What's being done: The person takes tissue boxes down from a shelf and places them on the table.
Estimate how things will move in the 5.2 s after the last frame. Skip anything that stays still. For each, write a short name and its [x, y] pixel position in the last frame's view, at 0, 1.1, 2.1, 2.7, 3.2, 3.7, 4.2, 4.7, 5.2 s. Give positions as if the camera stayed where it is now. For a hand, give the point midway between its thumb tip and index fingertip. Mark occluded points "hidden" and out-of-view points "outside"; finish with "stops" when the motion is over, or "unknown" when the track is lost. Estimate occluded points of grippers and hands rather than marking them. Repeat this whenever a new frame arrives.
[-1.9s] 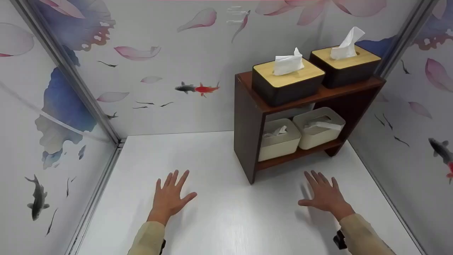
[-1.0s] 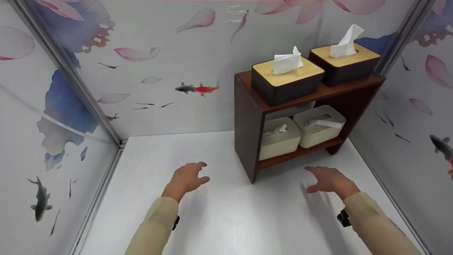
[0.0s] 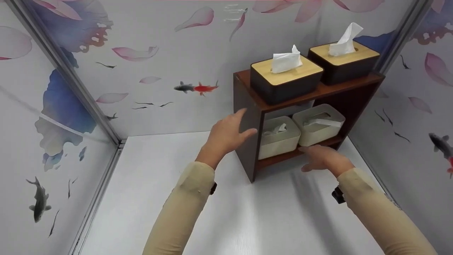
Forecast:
brown wooden shelf: [300, 115] [300, 115] [295, 114] [289, 116] [284, 116] [280, 116] [276, 116] [271, 116] [266, 117]
left hand: [254, 122] [265, 106] [247, 104] [234, 103] [224, 103] [220, 103] [216, 104] [213, 104] [206, 104]
right hand: [302, 159] [299, 157] [311, 152] [322, 154] [347, 152] [364, 103] [348, 99] [345, 100] [339, 102]

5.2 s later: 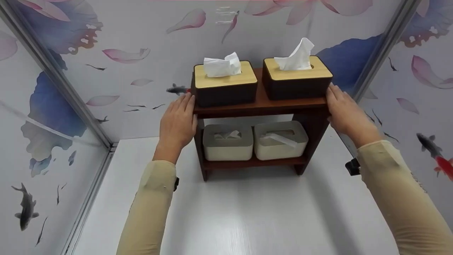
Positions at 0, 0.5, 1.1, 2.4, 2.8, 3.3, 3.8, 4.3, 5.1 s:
brown wooden shelf: [258, 118] [251, 119] [241, 119] [227, 118] stops
black tissue box with bamboo lid: [297, 76] [297, 76] [297, 76] [297, 76] [297, 76] [297, 76] [297, 76] [297, 76] [258, 76]
right hand: [330, 103] [323, 105] [312, 104] [296, 105] [296, 105] [296, 105] [295, 100] [286, 80] [267, 74]

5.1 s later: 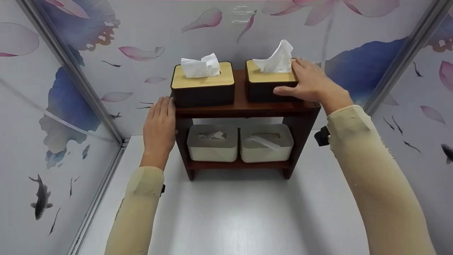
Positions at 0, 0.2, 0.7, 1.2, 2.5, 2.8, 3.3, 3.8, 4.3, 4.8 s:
black tissue box with bamboo lid: [278, 79] [278, 80] [274, 83] [273, 83] [271, 84] [271, 84] [270, 84] [270, 84] [272, 83] [274, 88]
right hand: [284, 76] [284, 77] [285, 85] [281, 82] [278, 80] [278, 82] [278, 82] [278, 85] [280, 83] [285, 88]

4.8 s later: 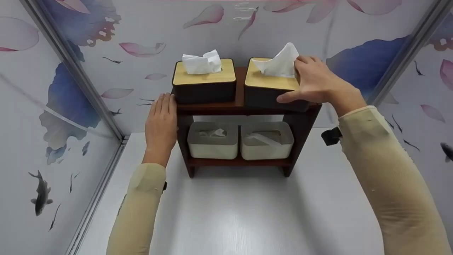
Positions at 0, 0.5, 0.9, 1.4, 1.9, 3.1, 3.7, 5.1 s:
black tissue box with bamboo lid: [278, 83] [280, 90] [278, 102] [277, 120] [276, 142] [278, 178] [290, 183] [320, 191]
right hand: [286, 85] [289, 93] [287, 108] [292, 127] [289, 149] [287, 180] [296, 184] [325, 190]

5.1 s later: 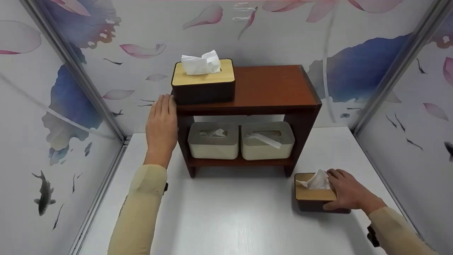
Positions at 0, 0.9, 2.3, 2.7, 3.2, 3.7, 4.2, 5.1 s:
black tissue box with bamboo lid: [321, 191] [327, 196] [313, 195] stops
right hand: [326, 190] [341, 209] [332, 171] [325, 153] [324, 131] [319, 118] [315, 109] [261, 91]

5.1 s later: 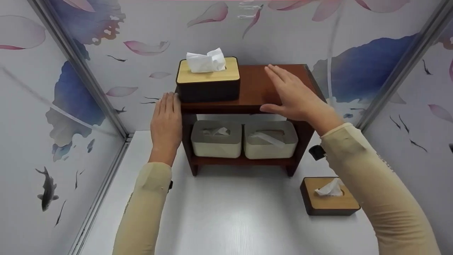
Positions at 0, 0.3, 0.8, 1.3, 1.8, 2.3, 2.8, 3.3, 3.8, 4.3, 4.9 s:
black tissue box with bamboo lid: [208, 79] [208, 79] [208, 79] [210, 80] [218, 83] [219, 85] [220, 86] [221, 86] [223, 84] [239, 86] [246, 101]
right hand: [266, 90] [245, 83] [226, 74] [226, 75] [230, 77] [229, 78] [230, 81] [228, 83] [231, 83] [248, 86] [256, 99]

